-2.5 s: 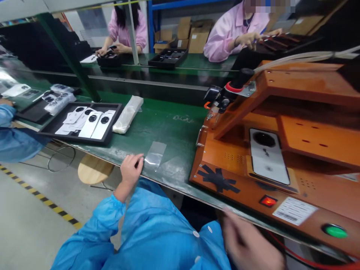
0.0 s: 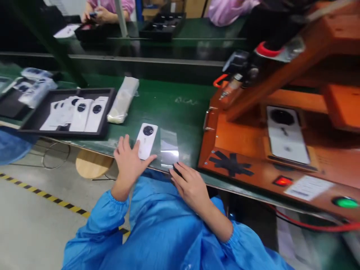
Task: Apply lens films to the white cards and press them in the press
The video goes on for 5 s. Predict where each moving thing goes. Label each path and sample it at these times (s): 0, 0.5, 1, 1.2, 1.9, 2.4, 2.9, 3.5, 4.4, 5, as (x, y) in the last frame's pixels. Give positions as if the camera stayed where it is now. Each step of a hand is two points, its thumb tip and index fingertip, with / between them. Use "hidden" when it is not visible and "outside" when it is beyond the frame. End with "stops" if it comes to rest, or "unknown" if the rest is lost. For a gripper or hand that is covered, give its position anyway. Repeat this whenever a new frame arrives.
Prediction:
clear plastic backing sheet: (169, 148) (185, 154) (181, 151) (179, 153) (176, 150) (179, 146) (176, 146) (177, 146) (179, 151) (173, 146)
left hand: (184, 151)/(171, 139) (204, 152)/(200, 139) (198, 147)/(197, 141) (195, 143)/(196, 138) (202, 149)/(199, 141) (198, 141)/(193, 135) (196, 142)/(195, 144) (199, 146)/(199, 146) (202, 146)/(200, 142) (194, 146)/(195, 141)
right hand: (202, 174)/(199, 167) (216, 186)/(211, 179) (214, 179)/(209, 171) (214, 177)/(209, 172) (209, 173)/(212, 169) (220, 153)/(218, 150) (217, 147)/(216, 141) (213, 144)/(211, 139) (215, 144)/(211, 147) (216, 131)/(215, 134)

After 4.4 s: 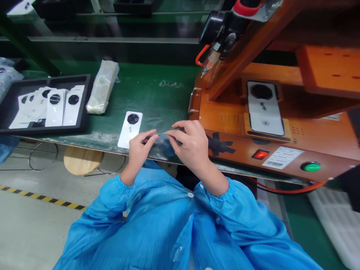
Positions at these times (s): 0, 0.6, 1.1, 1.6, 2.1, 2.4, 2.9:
white card with black lens: (130, 130) (130, 130) (135, 140) (139, 139) stops
small bluish lens film: hidden (167, 126) (157, 129) (150, 132) stops
left hand: (186, 134)/(185, 130) (179, 134)/(180, 130) (164, 151)/(165, 141) stops
right hand: (198, 130)/(195, 134) (199, 116)/(198, 120) unknown

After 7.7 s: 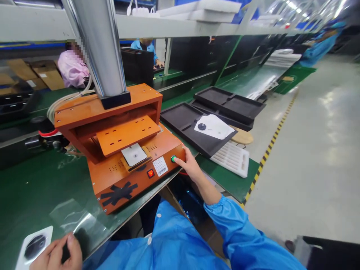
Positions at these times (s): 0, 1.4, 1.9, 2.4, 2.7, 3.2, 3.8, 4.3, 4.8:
left hand: (101, 234)/(99, 234) (124, 216)/(114, 204) (144, 203)/(130, 189) (140, 204)/(130, 190) (118, 222)/(119, 215) (142, 206)/(134, 193) (139, 203)/(137, 194) stops

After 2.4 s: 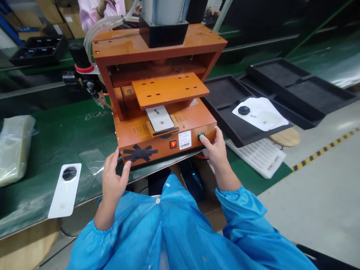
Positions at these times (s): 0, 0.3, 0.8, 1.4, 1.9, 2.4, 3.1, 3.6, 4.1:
left hand: (157, 160)/(149, 146) (137, 168)/(138, 163) (158, 162)/(151, 150) (156, 158)/(154, 151) stops

